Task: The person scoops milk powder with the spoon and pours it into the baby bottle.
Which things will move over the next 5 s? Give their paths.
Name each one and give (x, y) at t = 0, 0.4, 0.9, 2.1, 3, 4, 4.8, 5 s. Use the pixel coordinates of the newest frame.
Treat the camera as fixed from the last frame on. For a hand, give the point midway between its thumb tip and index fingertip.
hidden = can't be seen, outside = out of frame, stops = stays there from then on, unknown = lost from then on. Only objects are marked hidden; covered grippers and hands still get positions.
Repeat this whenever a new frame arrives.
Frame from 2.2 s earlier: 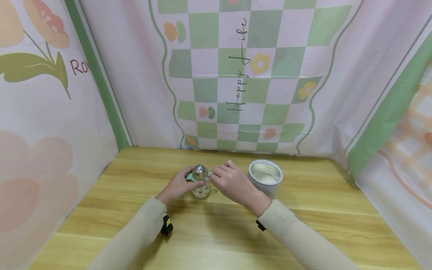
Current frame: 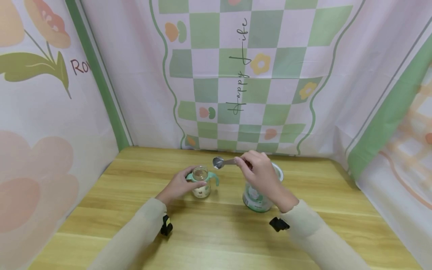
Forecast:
metal measuring spoon: (225, 162) (240, 161) (255, 161) (269, 171) (269, 175) stops
left hand: (212, 174) (213, 175) (215, 172) (255, 172) (275, 175) stops
right hand: (246, 164) (262, 163) (279, 164) (289, 170) (282, 173) (280, 182) (277, 178) (277, 174)

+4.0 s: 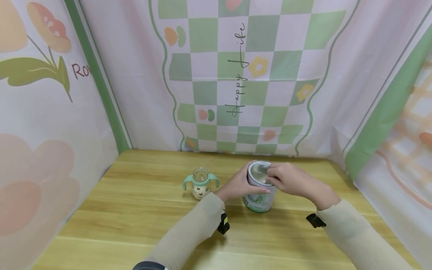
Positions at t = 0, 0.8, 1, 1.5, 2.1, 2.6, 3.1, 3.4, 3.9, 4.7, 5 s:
metal measuring spoon: (267, 178) (265, 178) (265, 177) (264, 174) (266, 173) (266, 173) (267, 171) (268, 171) (267, 168) (261, 164) (255, 161)
left hand: (274, 175) (274, 176) (275, 176) (275, 176) (274, 176) (274, 176) (274, 176) (275, 176) (271, 174) (254, 169) (245, 164)
right hand: (279, 182) (276, 178) (276, 174) (284, 173) (284, 171) (286, 171) (290, 168) (292, 167) (291, 165) (284, 161) (278, 158)

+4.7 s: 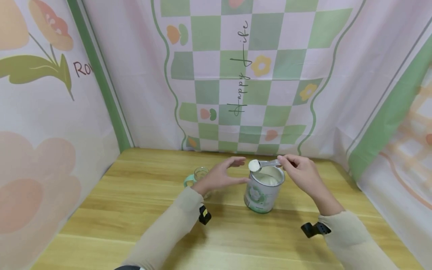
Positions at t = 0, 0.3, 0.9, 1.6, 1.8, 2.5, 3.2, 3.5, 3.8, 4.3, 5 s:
metal measuring spoon: (263, 164) (257, 161) (242, 160) (224, 162) (221, 163) (211, 166) (207, 171) stops
left hand: (256, 169) (246, 164) (226, 163) (213, 174) stops
right hand: (287, 161) (281, 159) (266, 158) (246, 159) (243, 159) (231, 164) (224, 171) (223, 173) (224, 176) (225, 181) (225, 181)

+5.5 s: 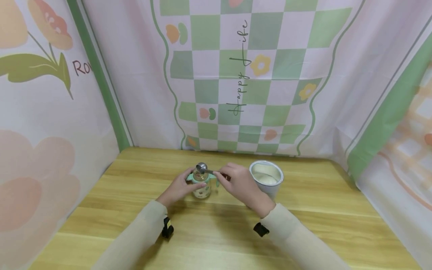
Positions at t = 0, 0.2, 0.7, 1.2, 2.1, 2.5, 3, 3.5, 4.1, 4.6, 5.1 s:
metal measuring spoon: (207, 170) (207, 170) (210, 166) (222, 163) (253, 162) (267, 163) (270, 170) (271, 172) (270, 176) (269, 178) (266, 179)
left hand: (212, 174) (212, 175) (213, 174) (212, 175) (216, 170) (225, 166) (244, 167) (261, 172) (275, 176) stops
right hand: (225, 176) (225, 174) (231, 167) (246, 162) (279, 162) (291, 163) (291, 169) (288, 170) (283, 173) (282, 180) (279, 182)

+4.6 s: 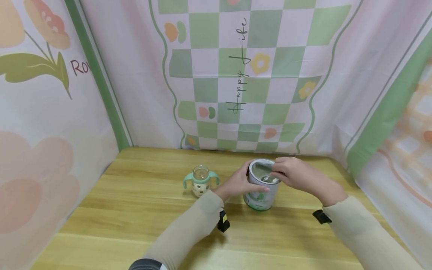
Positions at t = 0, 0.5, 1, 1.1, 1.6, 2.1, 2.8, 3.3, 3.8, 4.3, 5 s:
metal measuring spoon: (269, 177) (266, 177) (265, 173) (265, 172) (267, 171) (268, 171) (269, 169) (270, 167) (270, 164) (267, 160) (251, 157)
left hand: (273, 174) (274, 174) (274, 174) (274, 174) (274, 174) (273, 174) (273, 174) (275, 174) (267, 170) (258, 163) (239, 156)
right hand: (282, 178) (279, 180) (281, 170) (281, 168) (289, 167) (289, 167) (293, 164) (296, 163) (297, 162) (295, 158) (278, 156)

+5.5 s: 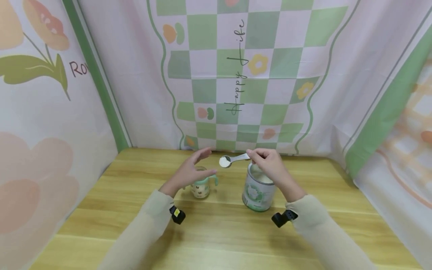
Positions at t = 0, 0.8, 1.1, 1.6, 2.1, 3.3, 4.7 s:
metal measuring spoon: (233, 159) (216, 162) (213, 163) (210, 165) (208, 165) (205, 173) (206, 169)
left hand: (223, 159) (207, 171) (209, 176) stops
right hand: (259, 157) (238, 159) (235, 159) (230, 160) (226, 162) (220, 174) (223, 175)

